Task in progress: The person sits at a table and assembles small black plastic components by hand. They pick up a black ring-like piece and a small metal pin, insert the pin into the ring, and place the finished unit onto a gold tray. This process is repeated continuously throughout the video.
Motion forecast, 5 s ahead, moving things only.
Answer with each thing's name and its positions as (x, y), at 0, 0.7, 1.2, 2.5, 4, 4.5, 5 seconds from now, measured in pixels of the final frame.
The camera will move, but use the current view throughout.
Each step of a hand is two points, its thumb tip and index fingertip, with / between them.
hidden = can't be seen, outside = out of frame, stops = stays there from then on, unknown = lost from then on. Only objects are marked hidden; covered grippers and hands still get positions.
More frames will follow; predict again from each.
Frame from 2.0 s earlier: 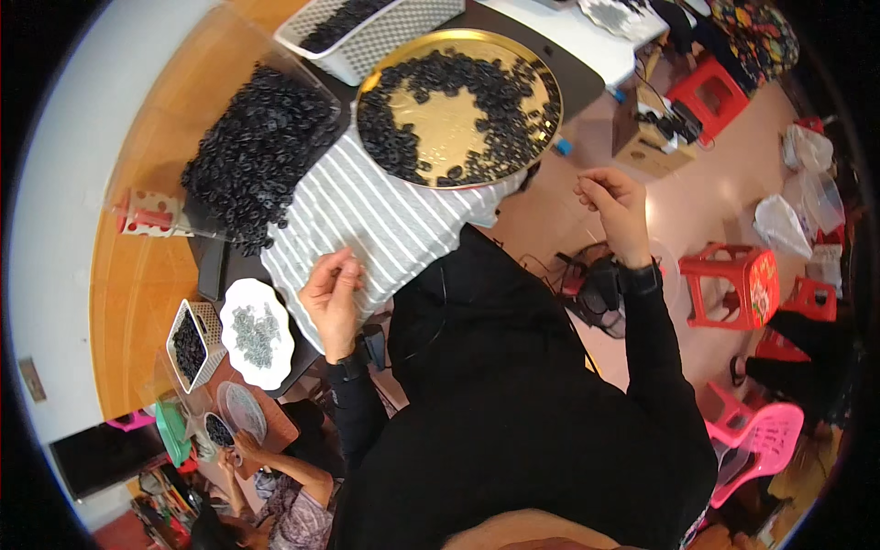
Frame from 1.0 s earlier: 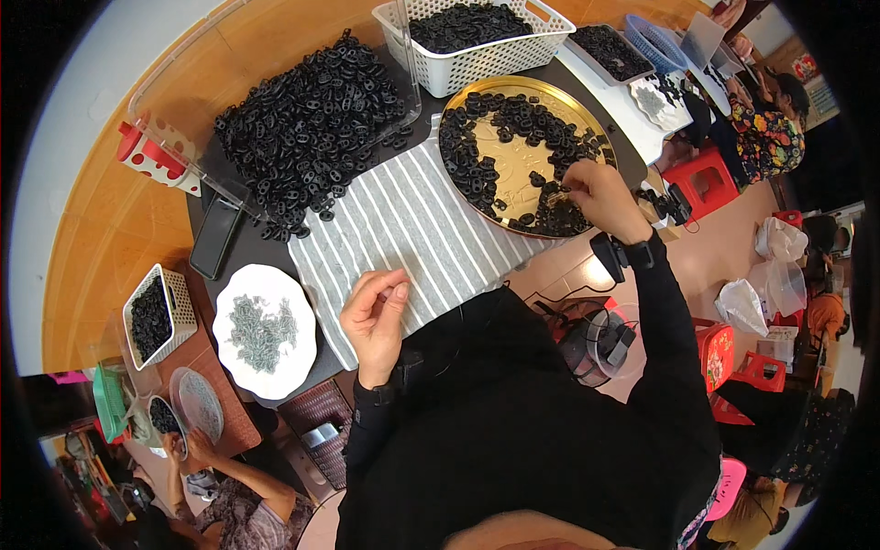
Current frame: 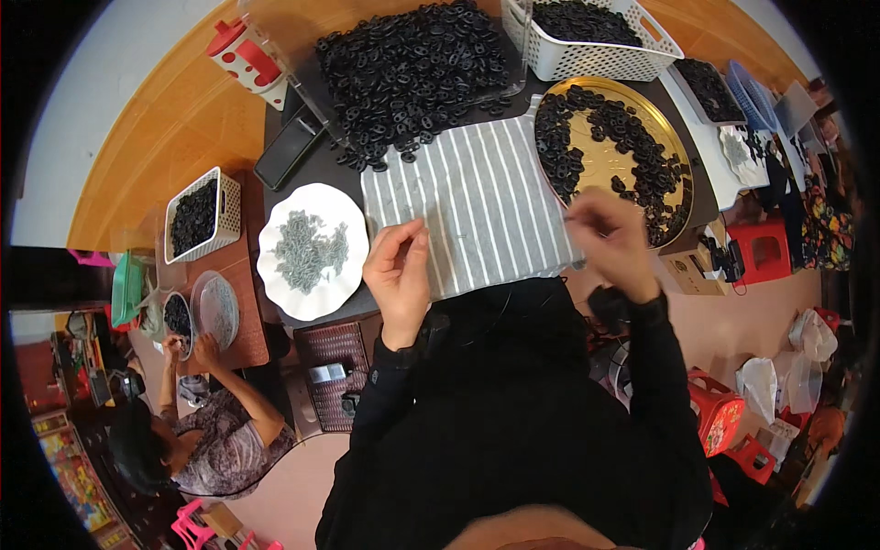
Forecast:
small black plastic insert: (568, 220) (483, 233) (482, 228) (480, 236) (463, 235) (469, 235) (472, 237)
black oval plastic ring: hidden hidden hidden hidden hidden (570, 196) (511, 207)
left hand: (422, 235)/(422, 223) (455, 240)/(459, 231) (465, 235)/(464, 233) (469, 241)/(467, 234) (452, 236)/(447, 225) (459, 241)/(452, 222) (463, 242)/(458, 223)
right hand: (574, 226)/(575, 221) (493, 236)/(491, 228) (489, 230)/(482, 222) (486, 233)/(479, 228) (616, 191)/(619, 184) (584, 197)/(564, 185) (521, 207)/(506, 199)

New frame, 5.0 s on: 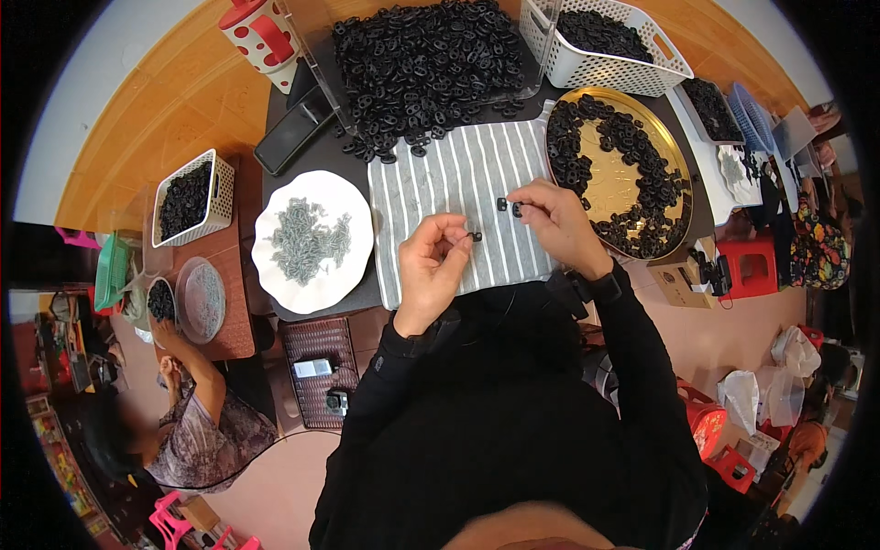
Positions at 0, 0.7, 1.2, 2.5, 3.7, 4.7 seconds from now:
black oval plastic ring: (517, 209) (502, 228) (483, 226) (474, 230) (472, 238) hidden
right hand: (527, 210)/(513, 201) (520, 233)/(505, 223) (493, 225)/(482, 218) (479, 249)/(475, 225) (477, 248)/(476, 229) (636, 83)/(625, 67)

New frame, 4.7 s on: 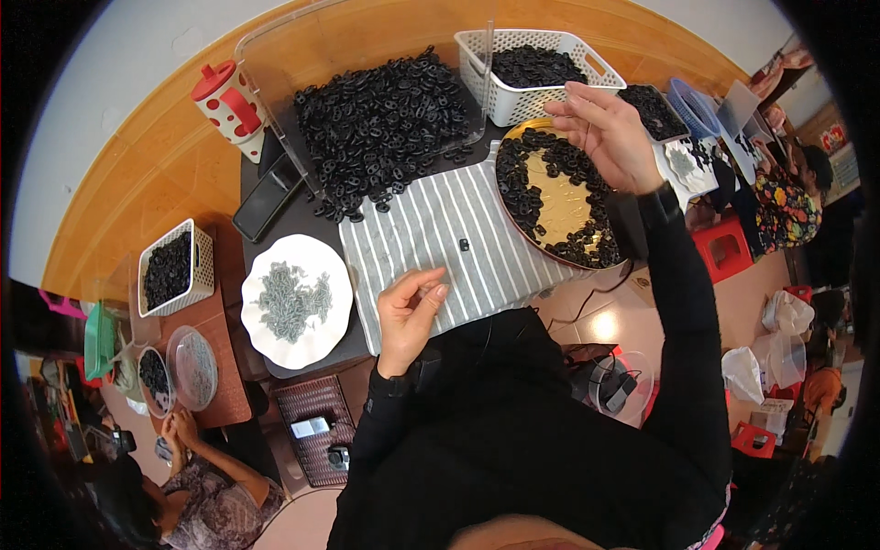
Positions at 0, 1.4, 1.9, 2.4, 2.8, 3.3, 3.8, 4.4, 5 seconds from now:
small black plastic insert: (463, 245) (463, 245) (463, 245) (463, 245) hidden hidden hidden hidden (474, 267)
left hand: (444, 290)/(443, 272) (511, 392)/(530, 377) (446, 281)/(449, 272) (434, 296)/(436, 288) (393, 290)/(386, 255) (393, 288)/(393, 273) (384, 287)/(384, 278) (396, 279)/(398, 276) (428, 284)/(428, 267)
right hand: (568, 110)/(557, 97) (561, 198)/(559, 189) (512, 258)/(510, 252) (498, 259)/(497, 253) (483, 251)/(475, 246) (482, 267)/(478, 263) (489, 259)/(480, 256) (492, 266)/(485, 266) (487, 271)/(480, 268)

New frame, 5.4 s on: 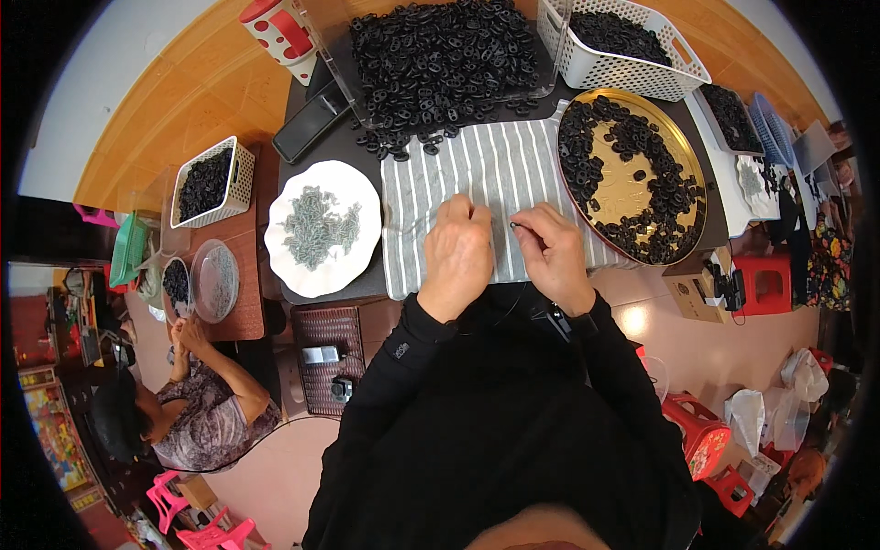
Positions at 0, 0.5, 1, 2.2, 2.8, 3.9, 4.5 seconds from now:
small black plastic insert: (514, 224) (510, 217) (506, 210) (491, 213) (487, 217) (495, 213) (493, 221)
right hand: (524, 230)/(518, 221) (525, 230)/(514, 218) (513, 216)/(505, 205) (499, 218)/(496, 211) (493, 221)/(495, 217) (503, 218)/(502, 211) (503, 225)/(499, 218)

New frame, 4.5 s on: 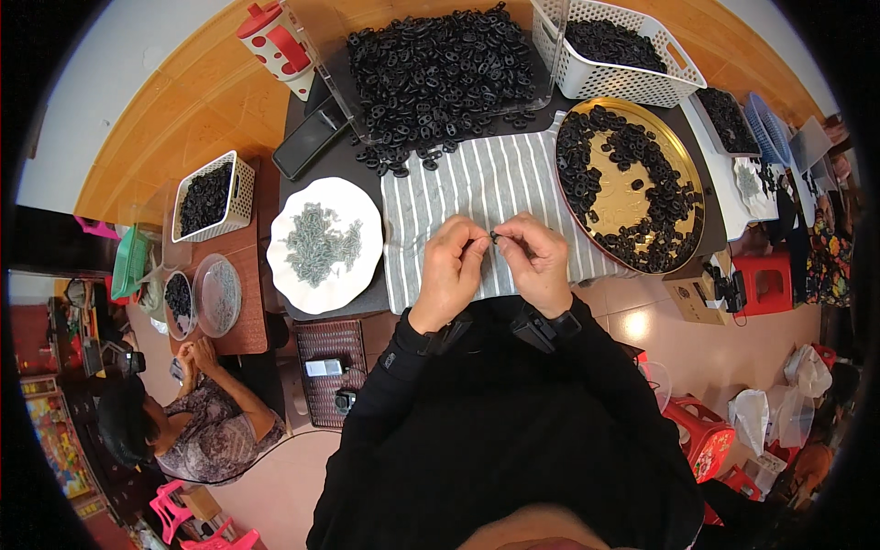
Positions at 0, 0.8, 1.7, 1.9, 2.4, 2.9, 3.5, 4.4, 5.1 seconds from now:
black oval plastic ring: hidden hidden (536, 234) (531, 229) (528, 239) (530, 238) (544, 241) (489, 227) (482, 231)
left hand: (482, 240)/(480, 243) (485, 243)/(489, 225) (477, 240)/(480, 232) (479, 238)/(482, 230) (481, 240)/(482, 232) (481, 242)/(482, 229) (481, 243)/(484, 221) stops
right hand: (504, 239)/(500, 232) (497, 233)/(496, 222) (541, 239)/(541, 228) (537, 236)/(534, 224) (550, 246)/(540, 235) (541, 243)/(535, 238) (547, 244)/(551, 241) (500, 228)/(494, 222) (489, 245)/(483, 225)

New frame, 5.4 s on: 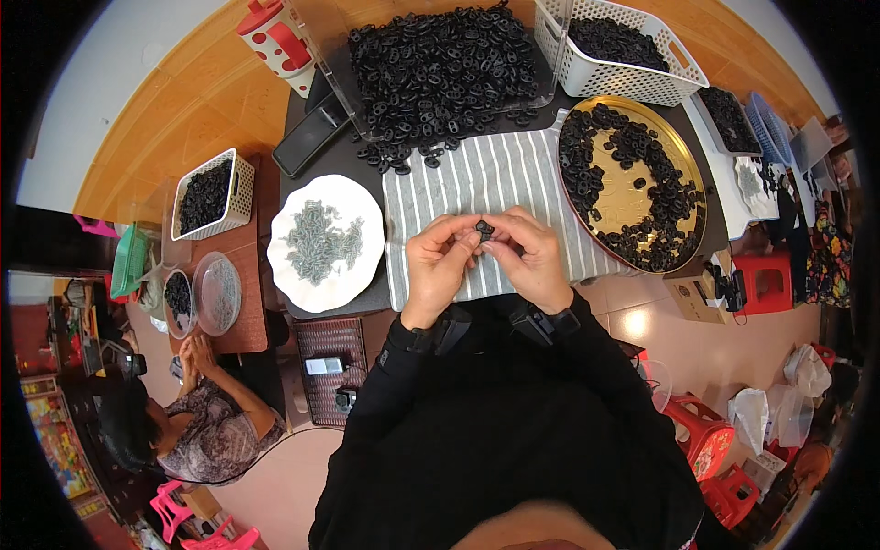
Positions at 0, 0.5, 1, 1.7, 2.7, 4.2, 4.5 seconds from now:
left hand: (478, 236)/(481, 216) (479, 240)/(483, 221) (478, 242)/(483, 226) (479, 242)/(485, 231) (486, 242)/(491, 225) (454, 247)/(455, 234) (473, 253)/(472, 240)
right hand: (487, 244)/(483, 218) (491, 244)/(488, 222) (493, 247)/(488, 226) (495, 247)/(489, 229) (629, 167)/(624, 156) (589, 214)/(594, 206) (612, 220)/(612, 214)

